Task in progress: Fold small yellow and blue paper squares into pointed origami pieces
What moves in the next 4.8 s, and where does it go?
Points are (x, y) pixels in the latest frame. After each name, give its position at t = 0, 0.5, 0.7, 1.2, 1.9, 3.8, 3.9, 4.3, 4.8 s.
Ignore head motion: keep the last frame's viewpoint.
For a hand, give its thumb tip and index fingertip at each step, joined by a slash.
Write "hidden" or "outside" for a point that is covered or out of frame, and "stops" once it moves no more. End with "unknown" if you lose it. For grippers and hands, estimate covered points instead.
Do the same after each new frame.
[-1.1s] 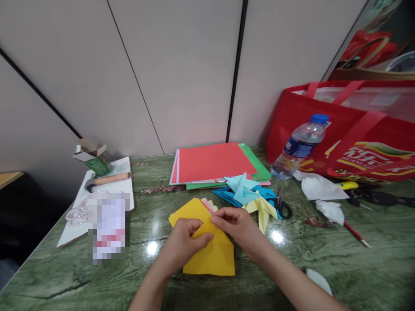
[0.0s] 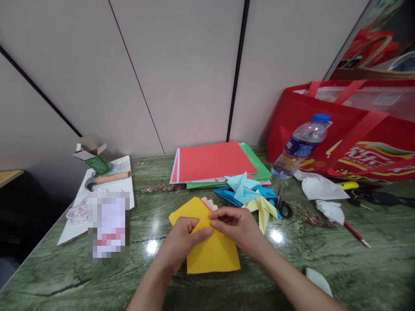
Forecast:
partly folded yellow origami paper: (211, 249) (212, 249) (212, 249) (215, 255) (210, 249) (214, 253) (208, 246) (203, 232) (203, 214)
left hand: (218, 231)/(211, 238) (218, 233)/(211, 237) (218, 233)/(211, 239) (222, 237)/(209, 245) (216, 230)/(210, 234) (219, 232)/(209, 239) (212, 227)/(206, 231) (203, 216)/(202, 218) (199, 217)/(197, 209)
right hand: (211, 223)/(209, 220) (211, 223)/(208, 220) (211, 224)/(209, 219) (212, 218)/(216, 225) (216, 219)/(214, 222) (215, 219)/(213, 220) (215, 220)/(213, 220) (213, 216)/(214, 217) (222, 215)/(216, 215)

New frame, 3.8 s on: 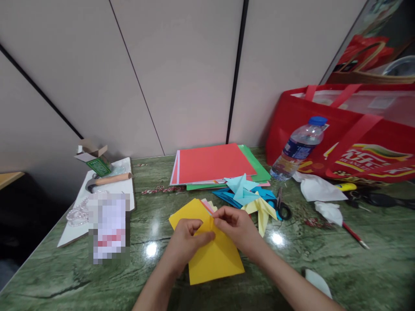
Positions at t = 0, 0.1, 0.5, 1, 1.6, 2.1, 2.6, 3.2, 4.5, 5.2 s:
partly folded yellow origami paper: (214, 254) (208, 247) (203, 233) (203, 215) (206, 205) (208, 204) (213, 199) (213, 199) (213, 202) (212, 204)
left hand: (219, 233)/(209, 240) (212, 228)/(206, 233) (203, 217)/(202, 219) (199, 218)/(198, 210) (199, 221)/(204, 215) (197, 220)/(202, 217) (206, 221)/(206, 216) (204, 214)/(194, 196) (209, 220)/(212, 212) (213, 224)/(216, 219)
right hand: (215, 220)/(213, 222) (215, 221)/(213, 221) (213, 217)/(214, 218) (222, 216)/(216, 216) (221, 217)/(212, 219) (219, 219)/(211, 221) (218, 210)/(221, 217) (220, 210)/(224, 214) (220, 211)/(225, 213) (219, 214)/(223, 216)

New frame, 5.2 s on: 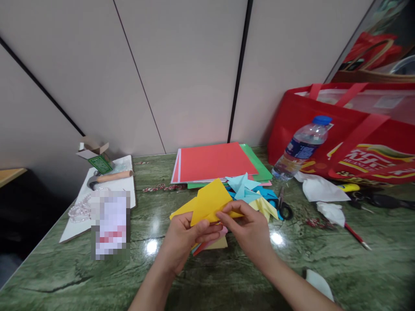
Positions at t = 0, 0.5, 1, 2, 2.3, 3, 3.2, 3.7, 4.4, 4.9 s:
partly folded yellow origami paper: (213, 202) (212, 202) (212, 202) (201, 197) (216, 205) (218, 203) (217, 203) (215, 219) (210, 232) (206, 234)
left hand: (214, 222)/(217, 217) (213, 221)/(217, 216) (215, 219)/(217, 218) (204, 212)/(206, 209) (217, 225)/(222, 220) (212, 222)/(216, 210) (213, 223)/(216, 214) (204, 217)/(201, 206) (204, 212)/(207, 211) (204, 212)/(206, 213)
right hand: (220, 213)/(224, 214) (219, 211)/(220, 214) (215, 218)/(221, 208) (226, 201)/(228, 190) (217, 212)/(221, 196) (218, 211)/(217, 205) (218, 210)/(217, 204) (222, 205)/(223, 191) (216, 211)/(212, 208) (217, 219)/(206, 210)

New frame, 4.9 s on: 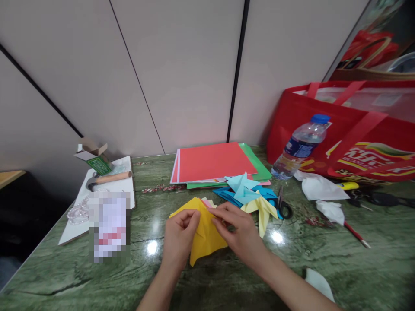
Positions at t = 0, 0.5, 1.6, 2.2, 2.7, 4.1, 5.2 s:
partly folded yellow origami paper: (206, 235) (205, 237) (207, 244) (206, 243) (206, 246) (209, 246) (206, 243)
left hand: (203, 213)/(206, 214) (204, 215)/(207, 216) (207, 215)/(207, 222) (207, 214)/(210, 223) (210, 218)/(211, 225) (213, 222)/(211, 235) (209, 219)/(204, 228)
right hand: (216, 219)/(205, 211) (212, 222)/(202, 210) (210, 221)/(201, 212) (205, 233)/(202, 213) (204, 237)/(205, 214) (210, 224)/(214, 214) (208, 232)/(213, 223)

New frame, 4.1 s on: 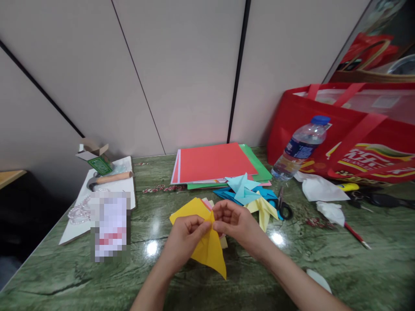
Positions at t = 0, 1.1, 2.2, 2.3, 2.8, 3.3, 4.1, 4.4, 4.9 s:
left hand: (214, 222)/(212, 235) (209, 219)/(205, 228) (212, 221)/(206, 229) (213, 221)/(207, 229) (214, 227)/(207, 231) (213, 225)/(206, 231) (214, 228)/(207, 240) (214, 229)/(207, 240) (218, 233)/(212, 244)
right hand: (211, 225)/(214, 214) (209, 232)/(214, 223) (210, 235)/(211, 222) (210, 235)/(211, 222) (209, 236)/(210, 223) (211, 242)/(208, 222) (210, 246)/(207, 225) (210, 245)/(208, 226) (211, 223)/(209, 223)

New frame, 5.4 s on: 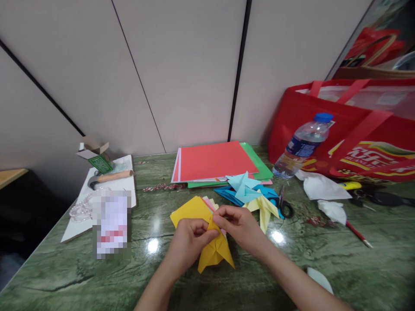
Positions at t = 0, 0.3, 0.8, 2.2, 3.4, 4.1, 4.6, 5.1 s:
partly folded yellow origami paper: (215, 248) (218, 254) (216, 249) (211, 240) (200, 243) (213, 250) stops
left hand: (220, 231)/(214, 244) (224, 235)/(217, 246) (219, 228)/(213, 239) (206, 215)/(203, 227) (200, 215)/(193, 210) (223, 227)/(216, 238) (221, 227)/(212, 238) (220, 228)/(211, 238)
right hand: (213, 218)/(216, 227) (218, 218)/(225, 228) (210, 219)/(215, 223) (215, 224)/(217, 229) (214, 212)/(215, 218) (212, 220)/(213, 222) (213, 217)/(215, 216) (214, 216)/(215, 224)

